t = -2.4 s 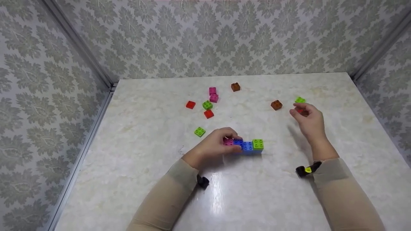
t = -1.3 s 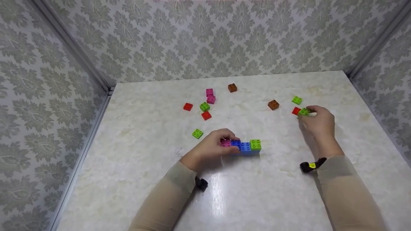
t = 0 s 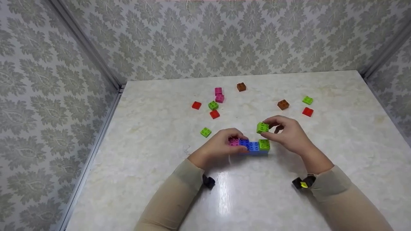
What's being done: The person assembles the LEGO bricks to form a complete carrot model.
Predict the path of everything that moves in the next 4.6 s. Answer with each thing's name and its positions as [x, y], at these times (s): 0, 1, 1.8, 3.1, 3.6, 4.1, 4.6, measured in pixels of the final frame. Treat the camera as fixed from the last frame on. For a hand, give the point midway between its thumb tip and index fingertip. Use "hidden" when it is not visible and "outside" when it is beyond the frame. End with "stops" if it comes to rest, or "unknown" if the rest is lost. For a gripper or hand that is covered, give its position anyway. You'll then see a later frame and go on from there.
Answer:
lime green square brick: [263, 128] [255, 143] stops
lime green square brick: [213, 105] [213, 105] [213, 105] [213, 105] [216, 105] [223, 115] [234, 130]
left hand: [244, 143] [244, 144] [240, 137] [211, 105] [213, 105] [220, 115] [230, 130]
right hand: [257, 127] [249, 144] stops

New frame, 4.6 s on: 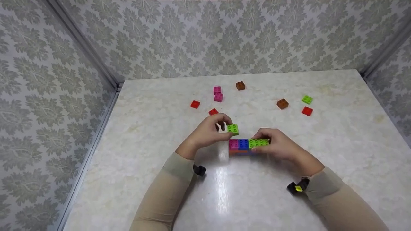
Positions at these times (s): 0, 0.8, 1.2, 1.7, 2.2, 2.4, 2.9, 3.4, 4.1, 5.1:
lime green square brick: [233, 130] [238, 140] stops
brown square brick: [283, 104] [283, 104] [283, 104] [283, 104] [283, 104] [283, 104] [281, 105] [280, 111] [266, 125] [259, 142]
left hand: [229, 129] [233, 140] stops

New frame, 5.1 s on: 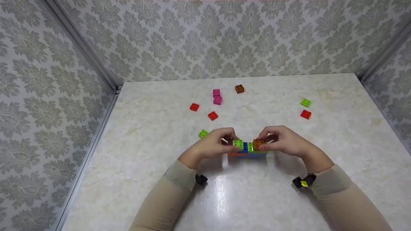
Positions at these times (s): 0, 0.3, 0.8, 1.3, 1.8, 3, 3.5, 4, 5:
pink square brick: [218, 101] [218, 101] [218, 101] [218, 101] [218, 101] [217, 101] [221, 109] [227, 116] [245, 137]
left hand: [234, 145] [234, 146] [234, 143] [224, 109] [214, 98] [214, 102] [220, 107] [227, 118] [247, 138]

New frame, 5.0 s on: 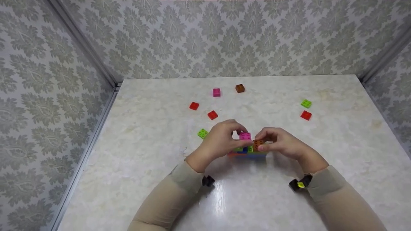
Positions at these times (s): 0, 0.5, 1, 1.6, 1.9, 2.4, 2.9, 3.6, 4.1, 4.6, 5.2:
pink square brick: [245, 137] [248, 141] [248, 144] stops
pink square brick: [216, 92] [216, 92] [216, 92] [216, 92] [216, 92] [216, 92] [216, 92] [216, 92] [217, 93] [222, 94] [233, 110]
left hand: [247, 138] [249, 145] [247, 147] [247, 147] [247, 147] [231, 113] [219, 97] [216, 91] [215, 94] [220, 94] [233, 110]

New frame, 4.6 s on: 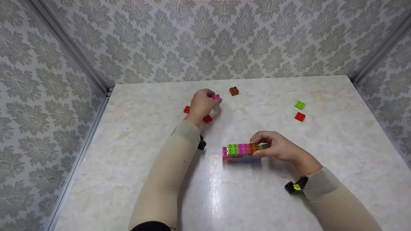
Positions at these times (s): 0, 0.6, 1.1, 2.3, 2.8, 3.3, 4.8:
pink square brick: [216, 98] [227, 115] [235, 137] [238, 147] stops
left hand: [214, 97] [227, 114] [236, 137] [237, 148] stops
right hand: [249, 148] [249, 149] [249, 148] [248, 149] [253, 130] [245, 99] [234, 95]

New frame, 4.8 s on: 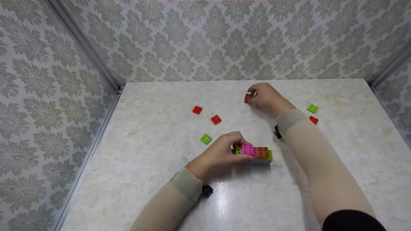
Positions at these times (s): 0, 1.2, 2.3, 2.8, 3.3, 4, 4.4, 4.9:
brown square brick: [249, 98] [265, 130] [259, 150] stops
left hand: [246, 153] [246, 153] [245, 153] [246, 152] [233, 142] [204, 137] [205, 138] [210, 139]
right hand: [244, 96] [260, 129] [254, 149] stops

